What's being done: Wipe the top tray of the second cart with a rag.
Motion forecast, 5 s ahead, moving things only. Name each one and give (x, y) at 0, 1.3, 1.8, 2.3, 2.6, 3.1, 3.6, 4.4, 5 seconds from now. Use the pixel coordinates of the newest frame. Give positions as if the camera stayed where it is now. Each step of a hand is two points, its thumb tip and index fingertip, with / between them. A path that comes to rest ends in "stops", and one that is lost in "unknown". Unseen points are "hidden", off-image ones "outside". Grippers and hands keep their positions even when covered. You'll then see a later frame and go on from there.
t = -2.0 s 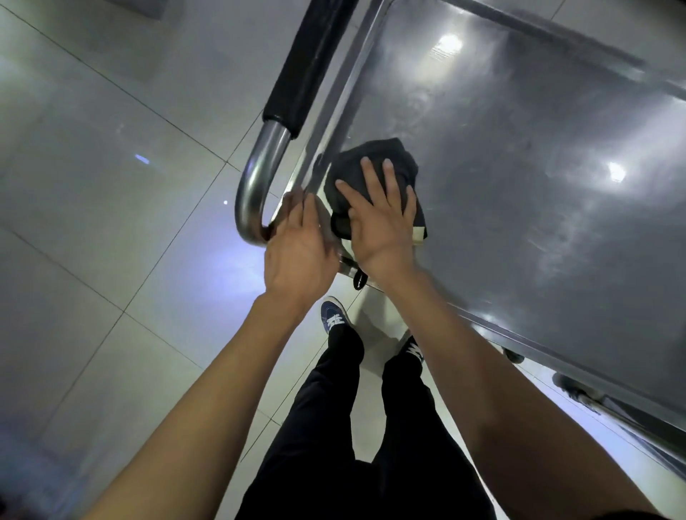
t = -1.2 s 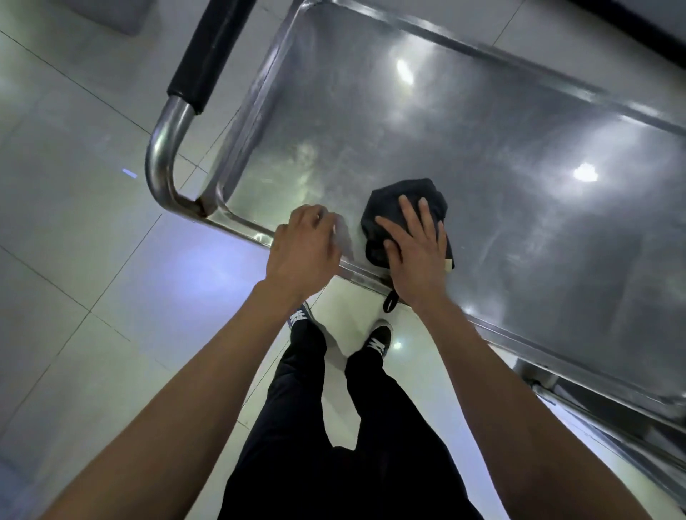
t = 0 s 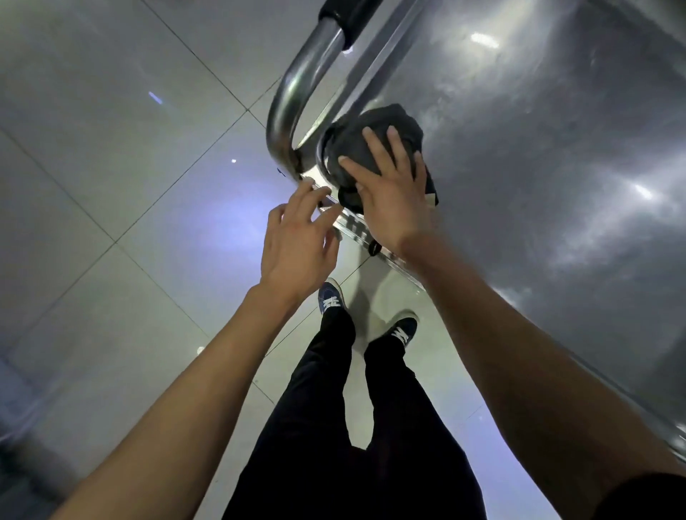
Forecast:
dark grey and yellow rag: (377, 155) (447, 200) (361, 143) (358, 134) (389, 93) outside (512, 17) (512, 70) (541, 77)
left hand: (323, 233)/(333, 213) (374, 244)/(363, 215) (357, 224)/(343, 203) (363, 208)/(349, 200) (389, 168)/(371, 163) (444, 122)/(425, 120) (446, 125)/(425, 116) (478, 98)/(474, 61) (500, 91)/(505, 78)
right hand: (366, 187)/(346, 156) (436, 220)/(425, 182) (363, 169)/(343, 144) (361, 159)/(341, 146) (388, 118)/(368, 102) outside (498, 47)/(484, 22) (534, 94)/(543, 55) (581, 80)/(575, 69)

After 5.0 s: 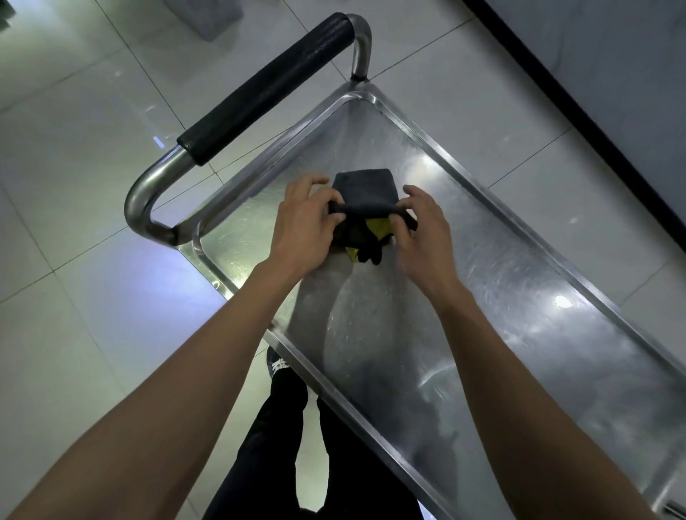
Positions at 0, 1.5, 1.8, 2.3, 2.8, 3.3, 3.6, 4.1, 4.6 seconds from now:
dark grey and yellow rag: (367, 209) (382, 215) (371, 221) (350, 253) (344, 263) (334, 258) (331, 257) (321, 254) (275, 243)
left hand: (338, 213)/(339, 206) (359, 184)/(364, 181) (353, 187)/(349, 177) (328, 244)/(341, 198) (318, 235)/(323, 223) (302, 237)/(309, 215) (297, 249)/(298, 208) (268, 259)/(274, 239) (224, 287)/(219, 275)
right hand: (394, 217)/(392, 208) (419, 227)/(434, 192) (352, 261)/(403, 193) (376, 251)/(366, 227) (380, 241)/(372, 223) (334, 292)/(345, 255) (334, 288)/(340, 248) (298, 279)/(303, 243) (250, 269)/(257, 244)

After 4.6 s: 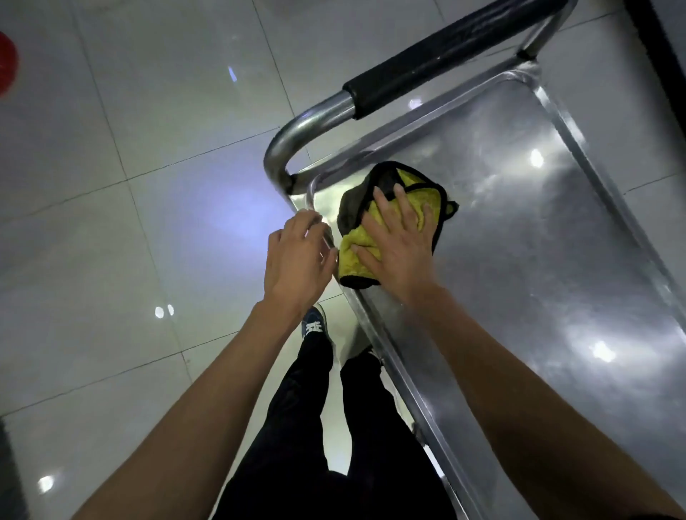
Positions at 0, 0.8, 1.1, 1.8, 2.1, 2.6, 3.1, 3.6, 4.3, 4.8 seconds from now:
dark grey and yellow rag: (389, 220) (440, 180) (515, 151) (488, 184) (460, 231) (420, 295) (420, 291) (508, 237) (535, 243) (438, 334)
left hand: (328, 251)/(324, 237) (382, 224)/(381, 210) (430, 217)/(426, 203) (386, 251)/(388, 224) (380, 273)/(378, 255) (343, 306)/(348, 290) (352, 286)/(359, 273) (424, 266)/(429, 250) (433, 275)/(439, 259) (364, 321)/(382, 301)
right hand: (358, 240)/(368, 215) (410, 197)/(417, 175) (485, 160)/(495, 137) (454, 200)/(462, 178) (426, 248)/(436, 221) (380, 315)/(398, 284) (382, 313)/(394, 275) (473, 253)/(486, 221) (497, 255)/(513, 227) (402, 349)/(416, 317)

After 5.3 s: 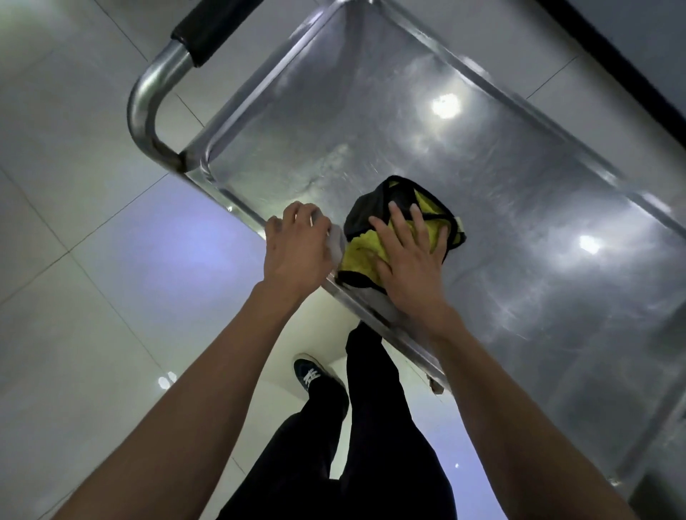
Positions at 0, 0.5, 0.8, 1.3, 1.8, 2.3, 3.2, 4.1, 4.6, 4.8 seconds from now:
dark grey and yellow rag: (399, 229) (498, 116) (493, 143) (453, 283) (479, 298) (594, 210) (524, 350) (604, 337) outside (675, 290)
left hand: (317, 246)/(320, 230) (419, 165)/(421, 144) (411, 173)/(420, 149) (414, 224)/(428, 213) (451, 228)/(474, 217) (502, 202)/(509, 196) (488, 293)/(503, 283) (571, 271)/(583, 262) (578, 265)/(578, 256) (572, 276)/(586, 258)
right hand: (376, 254)/(377, 222) (467, 131)/(478, 104) (460, 157)/(472, 132) (416, 284)/(450, 263) (441, 288)/(477, 274) (555, 201)/(587, 187) (486, 327)/(522, 325) (569, 315)/(603, 314) (662, 241)/outside (641, 271)/(671, 267)

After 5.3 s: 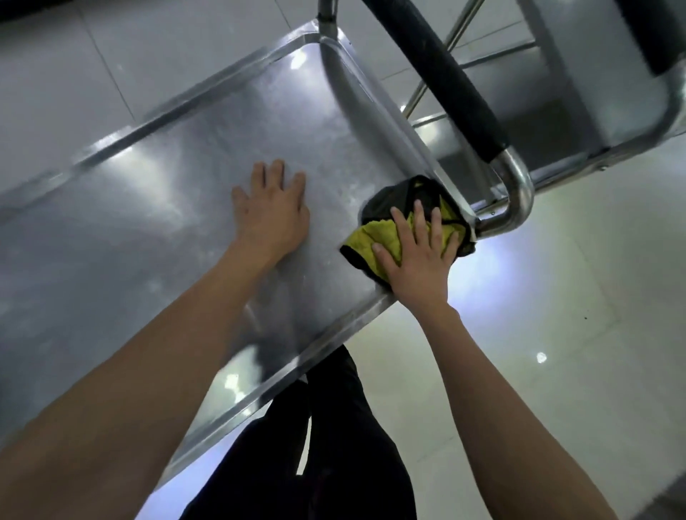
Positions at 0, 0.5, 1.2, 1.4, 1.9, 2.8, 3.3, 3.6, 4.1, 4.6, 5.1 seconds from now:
dark grey and yellow rag: (407, 229) (371, 150) (329, 105) (333, 121) (295, 218) (269, 238) (279, 241) (278, 244) (275, 253) (274, 272) (281, 321)
left hand: (299, 205)/(296, 175) (302, 204)/(297, 176) (290, 197)/(290, 180) (281, 203)/(279, 185) (240, 274)/(242, 243) (217, 305)/(219, 277) (219, 316)/(223, 289) (214, 324)/(218, 298) (223, 318)/(226, 293) (217, 326)/(223, 303) (228, 375)/(229, 340)
right hand: (379, 243)/(397, 213) (342, 164)/(355, 136) (306, 125)/(312, 94) (323, 148)/(313, 111) (319, 229)/(293, 201) (271, 269)/(263, 230) (266, 277)/(248, 241) (269, 280)/(258, 247) (264, 279)/(258, 252) (294, 296)/(265, 272) (305, 345)/(269, 323)

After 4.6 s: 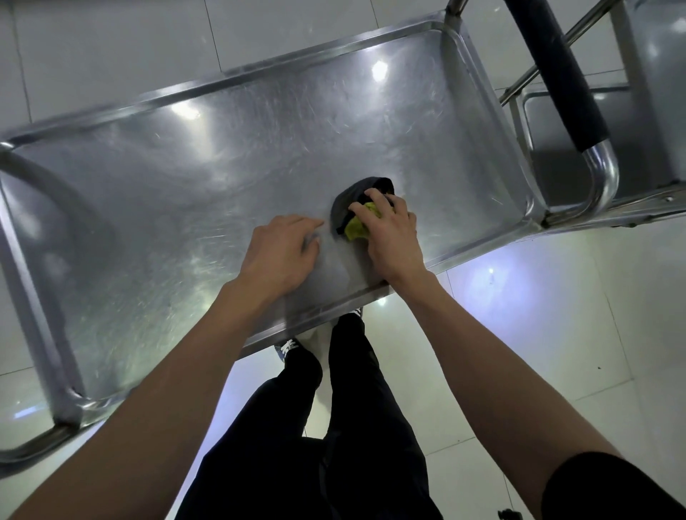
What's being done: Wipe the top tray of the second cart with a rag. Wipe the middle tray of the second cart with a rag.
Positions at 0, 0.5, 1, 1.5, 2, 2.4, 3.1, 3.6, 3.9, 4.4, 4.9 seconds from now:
dark grey and yellow rag: (364, 208) (371, 243) (409, 352) (354, 361) (324, 353) (268, 344) (223, 319) (227, 322) (214, 328) (196, 338) (268, 299)
left hand: (313, 236)/(318, 221) (317, 276)/(321, 250) (358, 412)/(344, 376) (307, 411)/(297, 385) (281, 401)/(274, 383) (236, 375)/(226, 359) (209, 361)/(203, 351) (211, 368)/(203, 354) (203, 375)/(193, 365) (205, 375)/(195, 365) (255, 335)/(249, 328)
right hand: (377, 233)/(356, 207) (385, 271)/(362, 242) (426, 373)/(401, 351) (368, 379)/(350, 360) (337, 365)/(320, 350) (277, 349)/(262, 336) (225, 326)/(214, 310) (232, 333)/(210, 323) (219, 338)/(195, 329) (195, 347)/(174, 345) (266, 308)/(251, 297)

